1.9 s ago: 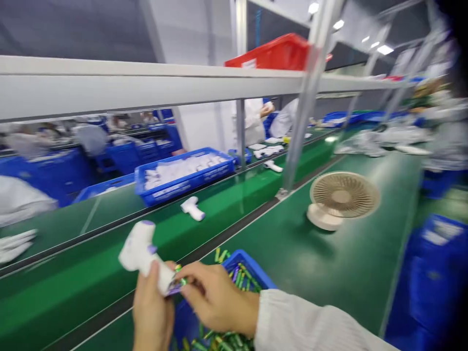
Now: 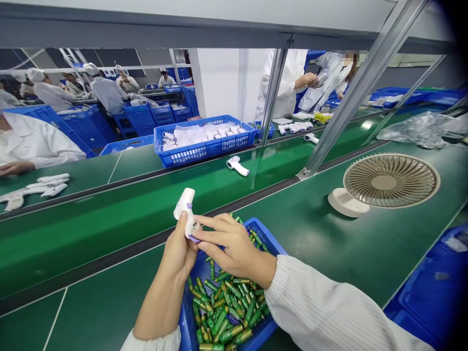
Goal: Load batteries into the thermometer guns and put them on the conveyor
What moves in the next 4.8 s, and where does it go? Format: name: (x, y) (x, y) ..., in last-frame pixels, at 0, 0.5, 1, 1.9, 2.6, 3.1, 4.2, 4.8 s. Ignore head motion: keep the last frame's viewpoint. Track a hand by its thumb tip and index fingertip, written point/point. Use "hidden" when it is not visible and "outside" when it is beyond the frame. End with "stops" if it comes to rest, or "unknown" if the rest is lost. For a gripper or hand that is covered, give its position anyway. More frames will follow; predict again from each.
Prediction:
white and purple thermometer gun: (186, 212) (181, 217) (186, 211) (186, 212) (153, 187) (185, 180) stops
left hand: (187, 212)/(193, 217) (178, 220)/(187, 218) (188, 211)/(196, 210) (197, 214)/(205, 217) (163, 199)/(157, 192) (240, 192)/(242, 191) (251, 206)/(251, 208) (250, 207)/(250, 207)
right hand: (203, 241)/(190, 234) (210, 279)/(215, 283) (204, 237)/(194, 226) (201, 232)/(198, 233) (202, 239)/(197, 240) (236, 226)/(244, 244) (249, 275)/(244, 277) (246, 272)/(240, 281)

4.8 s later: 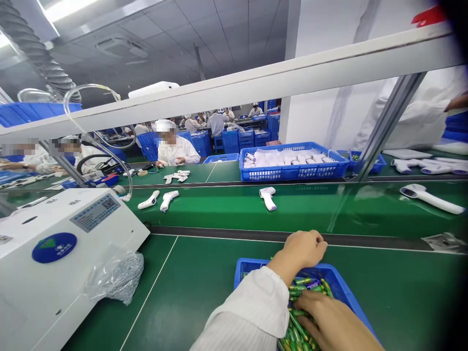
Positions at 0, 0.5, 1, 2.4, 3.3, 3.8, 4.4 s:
white and purple thermometer gun: (168, 200) (168, 200) (192, 190) (210, 237) (215, 234) (230, 239) (243, 220)
green battery: hidden hidden (258, 235) (229, 254) (238, 257) (243, 259) hidden
left hand: (326, 243)/(325, 245) (221, 195)/(219, 194) (199, 200)/(202, 202) (225, 240)/(229, 238) (235, 243)/(236, 235) (239, 244)/(246, 249) (251, 225)/(253, 230)

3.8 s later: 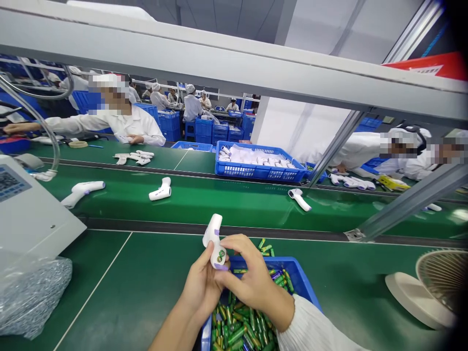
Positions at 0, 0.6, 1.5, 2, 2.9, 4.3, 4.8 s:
white and purple thermometer gun: (215, 241) (228, 217) (319, 200) stops
white and purple thermometer gun: (161, 190) (161, 190) (202, 192) (225, 218) (236, 209) (270, 193) (270, 193)
white and purple thermometer gun: (82, 191) (82, 191) (82, 191) (82, 191) (82, 191) (249, 210) (235, 220)
green battery: hidden hidden hidden (244, 264) hidden (243, 250) (227, 232)
left hand: (215, 243)/(223, 248) (229, 222)/(229, 227) (198, 196)/(194, 191) (222, 213)/(227, 212) (232, 206)/(232, 210) (244, 212)/(241, 220) (225, 215)/(234, 220)
right hand: (220, 274)/(221, 247) (239, 235)/(233, 230) (243, 293)/(229, 291) (243, 267)/(240, 266) (255, 251)/(244, 241) (248, 259)/(247, 260) (245, 287)/(242, 287)

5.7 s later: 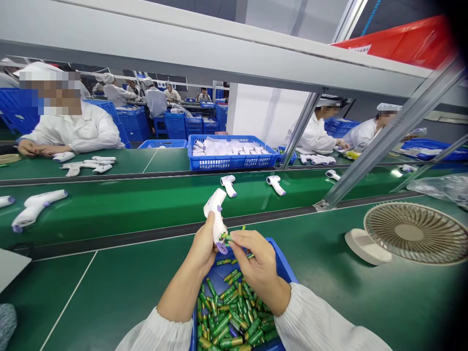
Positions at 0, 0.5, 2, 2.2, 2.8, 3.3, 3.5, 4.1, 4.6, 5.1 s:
white and purple thermometer gun: (217, 216) (222, 217) (226, 194) stops
white and purple thermometer gun: (37, 209) (37, 209) (120, 189) (164, 186) (216, 217) (208, 220) (209, 221) (211, 221) (216, 219) (217, 220)
green battery: hidden hidden hidden hidden (224, 239) (215, 234) (216, 235) hidden hidden hidden
left hand: (214, 210)/(223, 220) (220, 212)/(228, 226) (129, 191)/(134, 193) (165, 191)/(172, 192) (221, 215)/(225, 227) (213, 214)/(221, 221) (214, 215)/(221, 221) (217, 217)/(223, 223) (223, 218)/(225, 233) (223, 219)/(226, 232)
right hand: (235, 243)/(230, 240) (228, 242)/(224, 234) (237, 286)/(231, 278) (238, 281)/(232, 278) (232, 243)/(225, 240) (236, 277)/(230, 281) (232, 285)/(231, 287) (225, 240)/(216, 239) (226, 236)/(221, 237) (226, 235)/(224, 236)

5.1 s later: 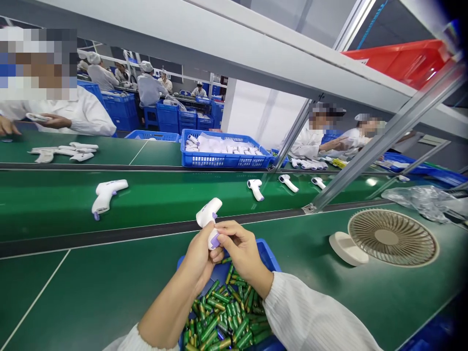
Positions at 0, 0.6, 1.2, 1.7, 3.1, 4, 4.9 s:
white and purple thermometer gun: (210, 220) (185, 191) (266, 191) stops
white and purple thermometer gun: (108, 196) (108, 196) (170, 202) (183, 208) (191, 216) (202, 214) (187, 196)
left hand: (215, 219)/(218, 232) (180, 195)/(180, 197) (181, 196)/(183, 201) (195, 203)/(194, 210) (196, 204)/(204, 213) (205, 207)/(213, 217) (183, 193)/(178, 195)
right hand: (219, 236)/(216, 236) (215, 244)/(209, 246) (194, 296)/(202, 289) (201, 296)/(199, 286) (215, 334)/(212, 335) (207, 247)/(207, 218) (215, 221)/(209, 225)

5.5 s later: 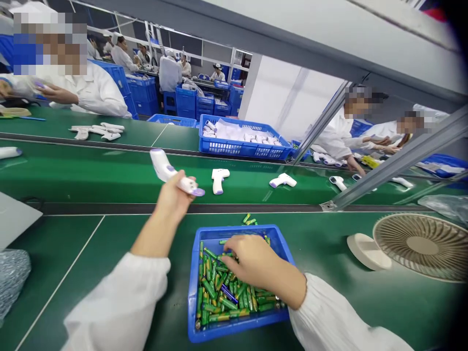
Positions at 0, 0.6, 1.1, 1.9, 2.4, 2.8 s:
white and purple thermometer gun: (173, 174) (216, 194) (215, 198) (212, 195) (213, 194) (222, 197)
green battery: hidden (236, 213) (224, 218) (218, 214) (218, 214) hidden
green battery: hidden hidden hidden hidden (234, 242) (238, 223)
left hand: (182, 173)/(185, 179) (213, 192)/(223, 200) (215, 194)/(224, 203) (212, 193)/(220, 201) (212, 192)/(221, 201) (224, 196)/(231, 206)
right hand: (223, 255)/(227, 257) (239, 218)/(236, 207) (233, 221)/(227, 220) (229, 251)/(222, 252) (233, 242)/(225, 240) (241, 230)/(241, 229)

